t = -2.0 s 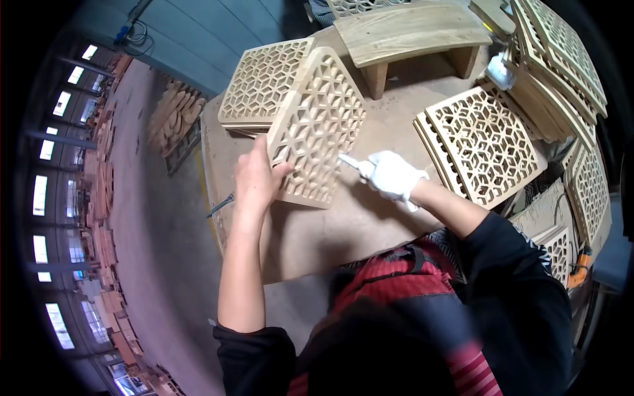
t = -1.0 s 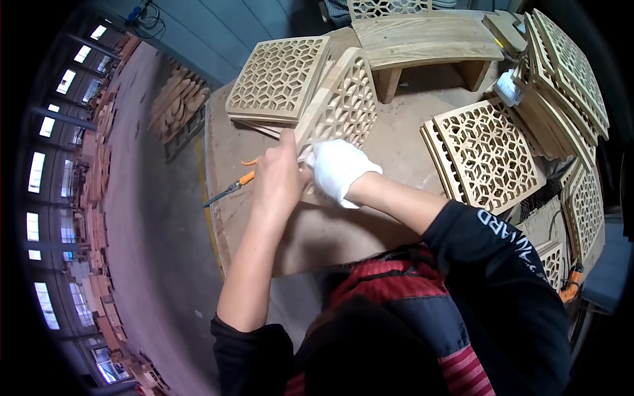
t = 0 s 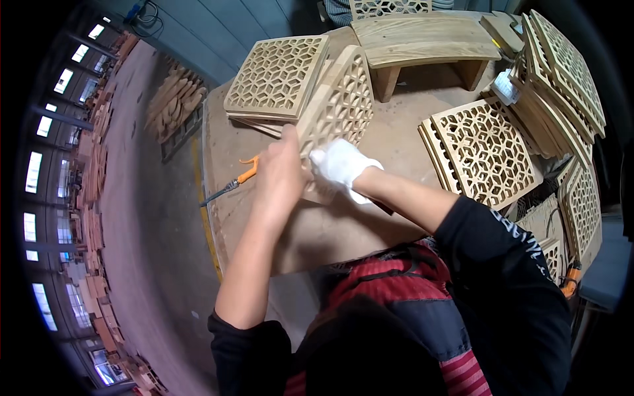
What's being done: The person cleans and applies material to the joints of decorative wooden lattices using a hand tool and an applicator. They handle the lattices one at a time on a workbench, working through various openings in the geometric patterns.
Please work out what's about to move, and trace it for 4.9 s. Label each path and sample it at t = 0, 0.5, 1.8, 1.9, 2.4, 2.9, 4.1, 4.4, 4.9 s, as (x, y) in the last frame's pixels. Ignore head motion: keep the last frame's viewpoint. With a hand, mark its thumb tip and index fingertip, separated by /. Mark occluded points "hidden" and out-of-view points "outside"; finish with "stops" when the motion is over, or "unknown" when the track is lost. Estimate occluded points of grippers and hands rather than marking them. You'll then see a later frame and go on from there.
wooden lattice panel: (335, 117) (337, 121) (334, 121) (338, 121) (338, 119) (325, 126) (329, 120) (336, 119) (331, 122)
metal chisel with wooden handle: (317, 157) (322, 161) (316, 166) (321, 159) (317, 164) (356, 194) (323, 157) (327, 156) (321, 161)
left hand: (308, 166)/(291, 142) (304, 168)/(292, 140) (302, 170)/(288, 143) (307, 170)/(293, 144) (303, 168)/(291, 141) (295, 166)/(280, 137) stops
right hand: (308, 172)/(312, 163) (312, 170)/(320, 170) (308, 171)/(319, 177) (313, 167)/(324, 171) (307, 172)/(312, 171) (354, 198)/(335, 183) (321, 163)/(316, 161) (324, 166)/(317, 162) (314, 166)/(324, 171)

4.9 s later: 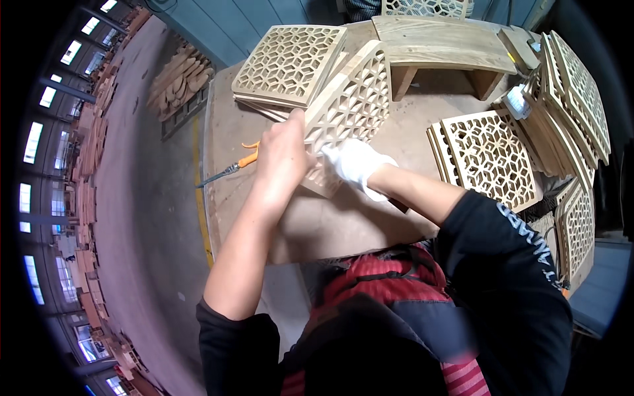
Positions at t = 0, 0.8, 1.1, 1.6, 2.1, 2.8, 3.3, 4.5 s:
wooden lattice panel: (347, 114) (350, 112) (347, 113) (347, 113) (342, 114) (332, 117) (297, 137) (341, 106)
metal chisel with wooden handle: (330, 152) (330, 150) (327, 151) (330, 151) (348, 163) (329, 151) (334, 157) (330, 124)
left hand: (308, 154)/(298, 130) (315, 154)/(302, 131) (315, 153)/(302, 127) (311, 154)/(298, 128) (305, 155)/(294, 123) (309, 179)/(291, 150) (260, 133)/(254, 129) (332, 95)/(319, 85)
right hand: (323, 157)/(332, 162) (324, 158)/(329, 157) (320, 162)/(327, 161) (328, 162)/(324, 158) (347, 166)/(354, 177) (339, 164)/(343, 159) (337, 168)/(349, 175) (331, 140)/(333, 135)

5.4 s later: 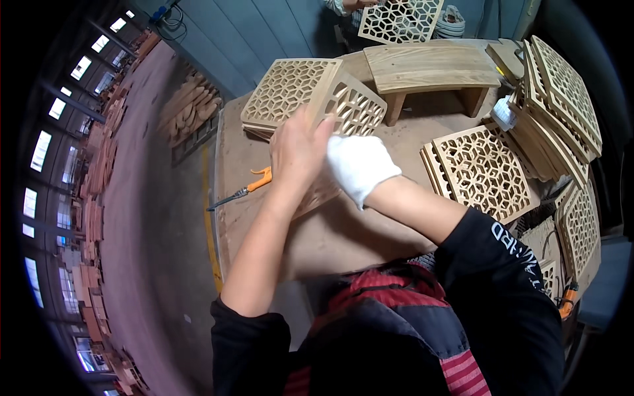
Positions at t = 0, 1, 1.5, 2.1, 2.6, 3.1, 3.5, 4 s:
wooden lattice panel: (339, 129) (328, 138) (328, 132) (308, 158) (317, 154) (313, 150) (320, 149) (324, 142)
metal chisel with wooden handle: (331, 143) (330, 150) (327, 141) (340, 189) (307, 175) (310, 174) (320, 169) (320, 163)
left hand: (330, 117)/(318, 112) (322, 119)/(311, 115) (320, 119)/(307, 116) (275, 148)/(269, 148) (302, 142)/(292, 143) (305, 132)/(294, 129) (314, 127)/(302, 128) (317, 120)/(304, 120)
right hand: (334, 155)/(337, 151) (340, 161)/(340, 157) (333, 152)/(335, 150) (342, 199)/(354, 206) (311, 187)/(318, 186) (318, 187)/(322, 186) (326, 182)/(326, 178) (327, 176)/(331, 175)

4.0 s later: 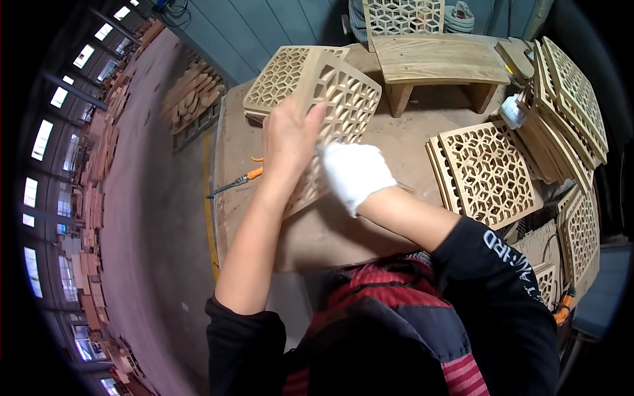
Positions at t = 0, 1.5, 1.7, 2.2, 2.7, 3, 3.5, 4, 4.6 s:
wooden lattice panel: (330, 129) (338, 126) (342, 130) (329, 134) (321, 134) (333, 128) (331, 123) (329, 119) (325, 114)
metal chisel with wooden handle: (324, 150) (329, 148) (332, 149) (328, 158) (347, 192) (331, 162) (325, 155) (318, 145) (317, 143)
left hand: (323, 105)/(310, 105) (333, 105)/(318, 106) (337, 110)/(323, 109) (324, 111)/(314, 109) (303, 101)/(292, 105) (325, 102)/(316, 100) (323, 97)/(311, 95) (316, 90)/(306, 87) (314, 90)/(304, 87)
right hand: (331, 164)/(335, 163) (335, 162)/(336, 158) (337, 162)/(339, 162) (334, 169)/(337, 166) (357, 203)/(362, 203) (346, 173)/(350, 174) (334, 163)/(338, 164) (321, 157)/(325, 152) (327, 155)/(326, 152)

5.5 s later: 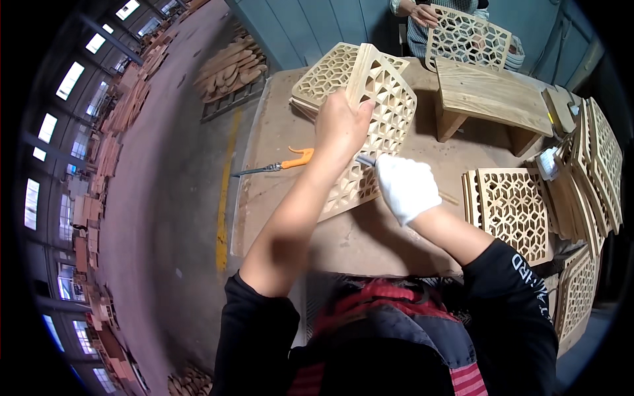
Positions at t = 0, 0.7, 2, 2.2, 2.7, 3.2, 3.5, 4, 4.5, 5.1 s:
wooden lattice panel: (374, 134) (378, 142) (392, 137) (412, 137) (390, 142) (416, 139) (413, 134) (397, 138) (407, 129) (393, 136)
metal chisel with wooden handle: (369, 161) (385, 188) (376, 181) (374, 174) (366, 189) (378, 180) (381, 179) (372, 189) (386, 181) (374, 191)
left hand: (372, 102)/(359, 100) (373, 112)/(358, 107) (384, 124)/(372, 113) (406, 127)/(394, 113) (385, 126)/(374, 114) (407, 136)/(396, 119) (405, 138)/(394, 124) (393, 134)/(381, 121) (402, 129)/(389, 116) (387, 137)/(376, 121)
right hand: (381, 172)/(385, 170) (398, 200)/(403, 202) (384, 186)/(385, 197) (372, 175)/(375, 184) (367, 190)/(366, 199) (376, 181)/(373, 189) (376, 180)/(371, 186) (373, 193)/(371, 197) (378, 177)/(382, 192) (375, 188)/(369, 196)

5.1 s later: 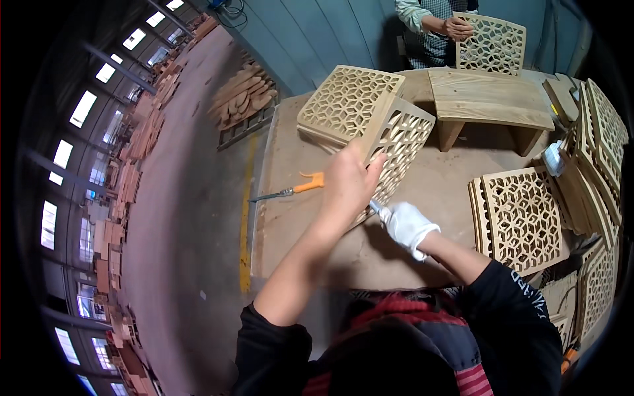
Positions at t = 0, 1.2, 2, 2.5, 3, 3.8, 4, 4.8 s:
wooden lattice panel: (388, 156) (362, 167) (365, 169) (371, 162) (387, 156) stops
metal chisel with wooden handle: (379, 209) (381, 200) (373, 191) (376, 195) (382, 183) (380, 173) (388, 180) (379, 177)
left hand: (381, 158)/(371, 144) (337, 162)/(325, 156) (343, 169)/(331, 162) (350, 169)/(336, 160) (371, 167)/(360, 154) (374, 158)/(363, 143) (374, 159)/(361, 143) (372, 164)/(359, 155)
right hand: (379, 206)/(376, 213) (389, 209)/(388, 209) (383, 203)/(384, 202) (387, 207)/(387, 206) (381, 183)/(382, 190) (383, 181)/(386, 183) (390, 188)/(389, 186) (384, 186)/(381, 184)

